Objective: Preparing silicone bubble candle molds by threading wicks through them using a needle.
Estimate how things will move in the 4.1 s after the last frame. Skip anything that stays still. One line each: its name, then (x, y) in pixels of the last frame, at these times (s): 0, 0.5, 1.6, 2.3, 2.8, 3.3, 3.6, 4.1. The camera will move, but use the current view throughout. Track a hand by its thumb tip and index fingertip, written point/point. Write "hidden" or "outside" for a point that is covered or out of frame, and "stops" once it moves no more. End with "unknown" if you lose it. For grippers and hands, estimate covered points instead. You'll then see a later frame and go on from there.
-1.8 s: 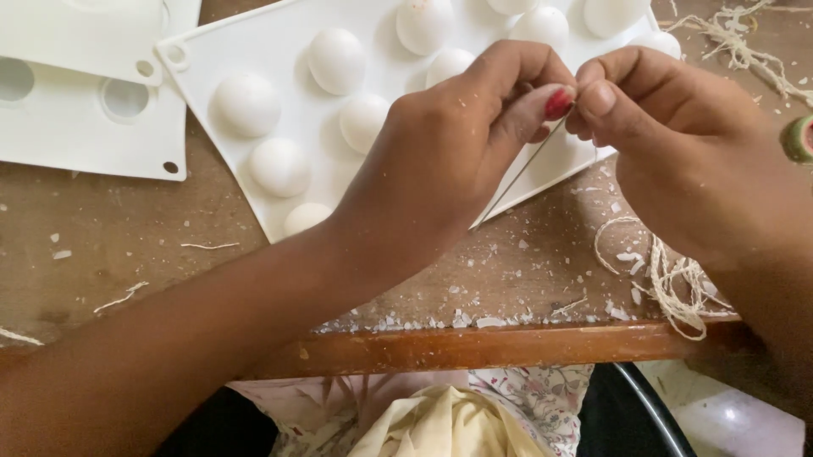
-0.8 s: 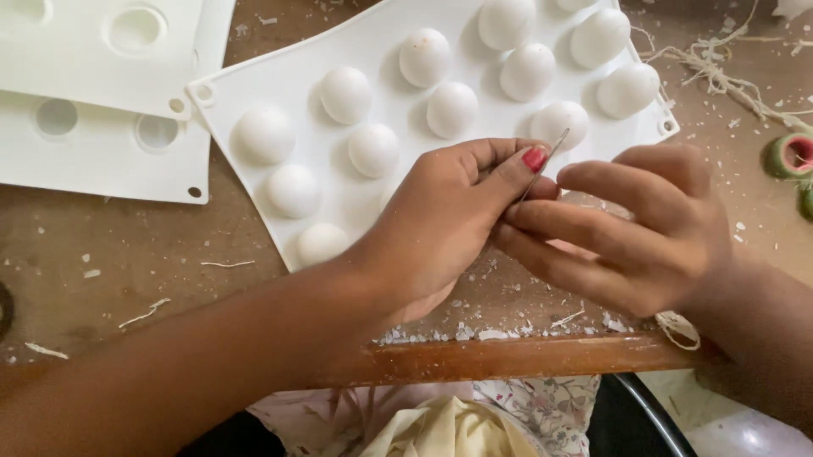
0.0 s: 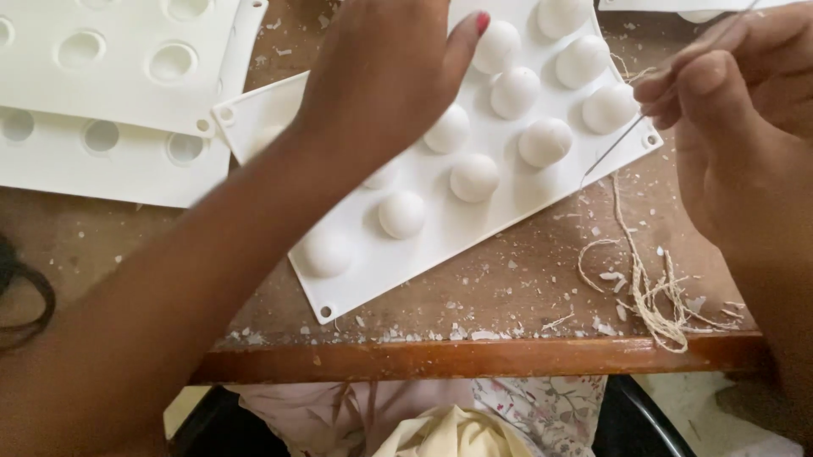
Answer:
white silicone bubble mold: (445, 133) (446, 127) (478, 121) (497, 140) (535, 140) (543, 128) (546, 129) (564, 144)
long metal needle: (654, 108) (588, 147) (589, 146) (583, 141) (611, 138) (594, 133) (596, 135) (631, 136)
left hand: (489, 33)/(462, 10) outside (543, 76)/outside (544, 97)/(533, 40) (575, 81)/(586, 19) (577, 69)/outside (582, 76)/outside (606, 84)/(593, 5)
right hand: (701, 79)/(698, 94) (590, 131)/(580, 141) (584, 123)/(587, 135) (578, 117)/(578, 129) (600, 83)/(592, 98) (604, 96)/(649, 48) (620, 90)/(642, 72) (626, 89)/(621, 91)

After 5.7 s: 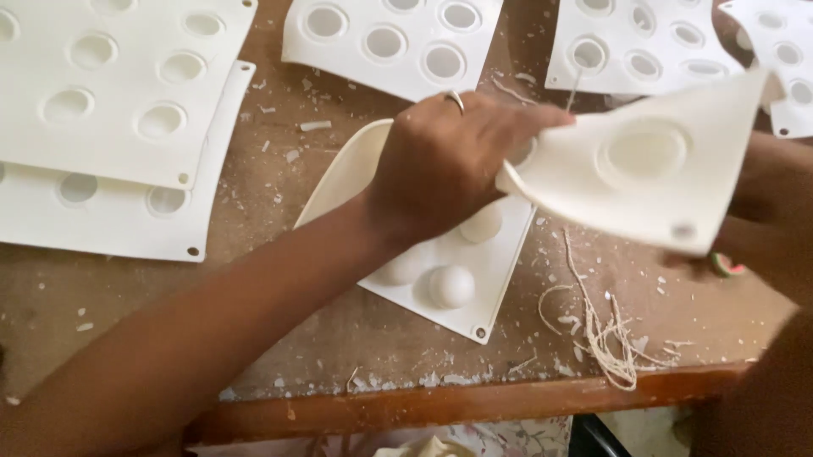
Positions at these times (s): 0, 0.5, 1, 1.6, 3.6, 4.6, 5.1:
white silicone bubble mold: (533, 178) (572, 228) (581, 232) (567, 245) (432, 132) (462, 130) (462, 130)
long metal needle: hidden (593, 173) (585, 198) (616, 156) (624, 128) (576, 136) (546, 193)
left hand: (555, 156)/(556, 109) (562, 188)/(593, 180) (584, 198)/(605, 186) (574, 201)/(610, 191) (431, 42)/(413, 21) (568, 162)/(581, 110) (539, 204)/(550, 186)

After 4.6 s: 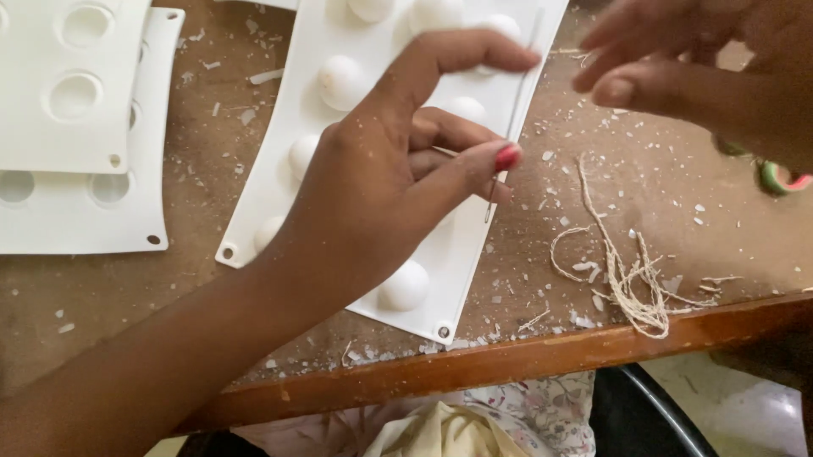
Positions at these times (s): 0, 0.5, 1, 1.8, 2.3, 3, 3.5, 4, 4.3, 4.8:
long metal needle: (512, 121) (498, 187) (502, 196) (502, 170) (502, 192) (491, 190) (542, 118) (519, 127) (518, 105) (521, 100)
length of cream cotton string: (594, 213) (594, 213) (608, 154) (530, 143) (608, 121) (581, 186) (559, 212) (563, 233) stops
thin cotton wick strand: hidden hidden hidden hidden hidden (621, 147) (565, 169) (542, 161) (546, 168) (542, 148)
left hand: (504, 158)/(518, 84) (490, 203)/(503, 177) (512, 179)/(528, 156) (518, 147)/(530, 143) (518, 185)/(523, 173) (577, 193)/(567, 132) (545, 178)/(528, 163) (514, 175)/(505, 157) (506, 172)/(516, 139) (509, 164)/(507, 144)
right hand: (591, 87)/(586, 75) (612, 177)/(624, 154) (628, 152)/(635, 147) (587, 152)/(582, 149) (737, 34)/(755, 47) (655, 153)/(630, 160) (590, 176)/(565, 144) (575, 174)/(582, 159) (581, 171)/(564, 162) (579, 155)/(562, 146)

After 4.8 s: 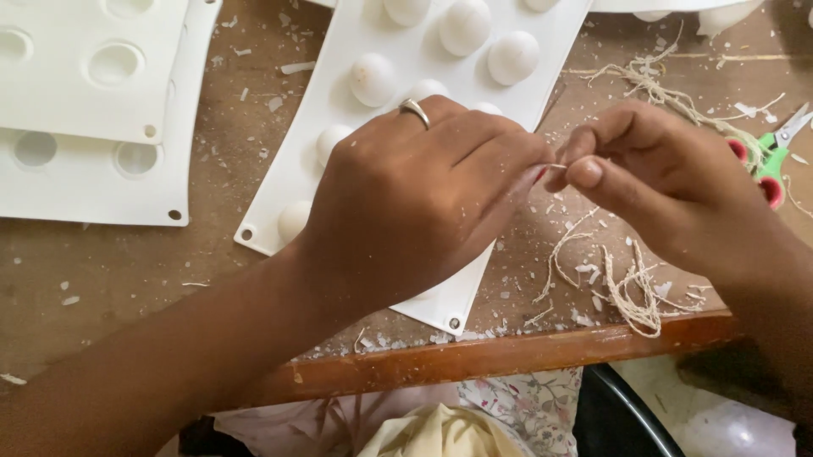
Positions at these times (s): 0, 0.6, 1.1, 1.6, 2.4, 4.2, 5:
long metal needle: (546, 117) (524, 79) (525, 86) (536, 147) (535, 168) (625, 118) (550, 121)
thin cotton wick strand: (554, 166) (544, 115) (558, 128) (591, 122) (568, 131) (526, 114) (536, 163)
left hand: (526, 178)/(529, 158) (518, 133)/(515, 114) (530, 148)/(521, 130) (529, 177)/(541, 138) (532, 191)/(541, 156) (477, 108)/(476, 124) (330, 66)/(300, 56)
right hand: (584, 177)/(567, 167) (561, 133)/(554, 119) (572, 138)/(578, 140) (609, 129)/(632, 127) (583, 146)/(601, 128) (655, 200)/(659, 193) unknown

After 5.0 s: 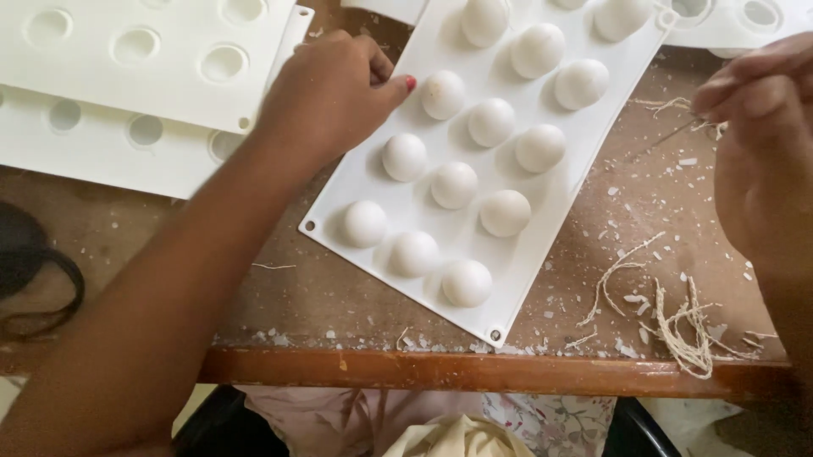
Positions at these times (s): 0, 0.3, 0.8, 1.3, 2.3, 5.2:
white silicone bubble mold: (489, 127) (503, 126) (498, 125) (504, 133) (513, 154) (523, 148)
long metal needle: (603, 151) (570, 149) (538, 141) (538, 148) (517, 116) hidden
thin cotton wick strand: (587, 188) (590, 207) (577, 202) (574, 203) hidden hidden
left hand: (404, 85)/(377, 74) (455, 69)/(436, 65) (487, 85)/(462, 76) (487, 100)/(464, 72) (505, 107)/(490, 75) (490, 97)/(489, 89)

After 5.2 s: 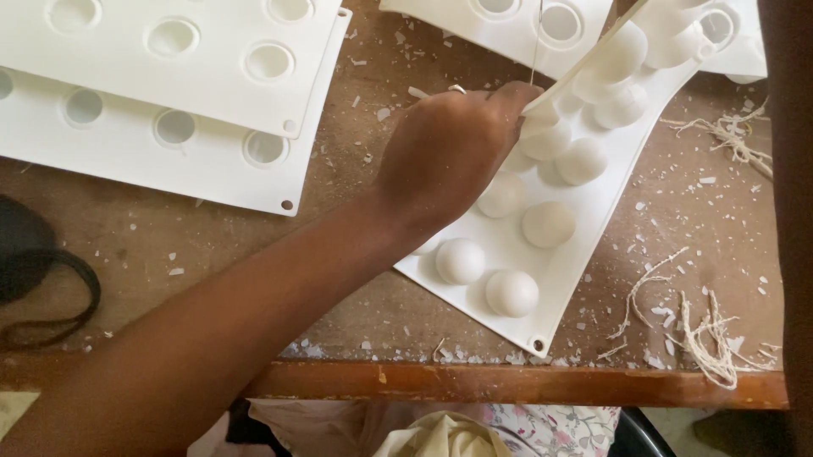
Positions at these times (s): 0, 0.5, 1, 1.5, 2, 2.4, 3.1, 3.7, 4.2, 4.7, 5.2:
white silicone bubble mold: (553, 159) (550, 157) (546, 157) (543, 159) (541, 156) (537, 155) (534, 153) (558, 191) stops
long metal needle: hidden hidden hidden hidden hidden hidden hidden (663, 156) (625, 199) (588, 234) (576, 277)
left hand: (522, 106)/(520, 97) (526, 109)/(521, 103) (535, 117)/(512, 97) (535, 113)/(510, 103) (522, 112)/(506, 102) (516, 107)/(503, 96) (507, 102)/(497, 91) (560, 102)/(618, 59) (672, 195)/(716, 161) (621, 205)/(624, 185) (624, 248)/(634, 230)

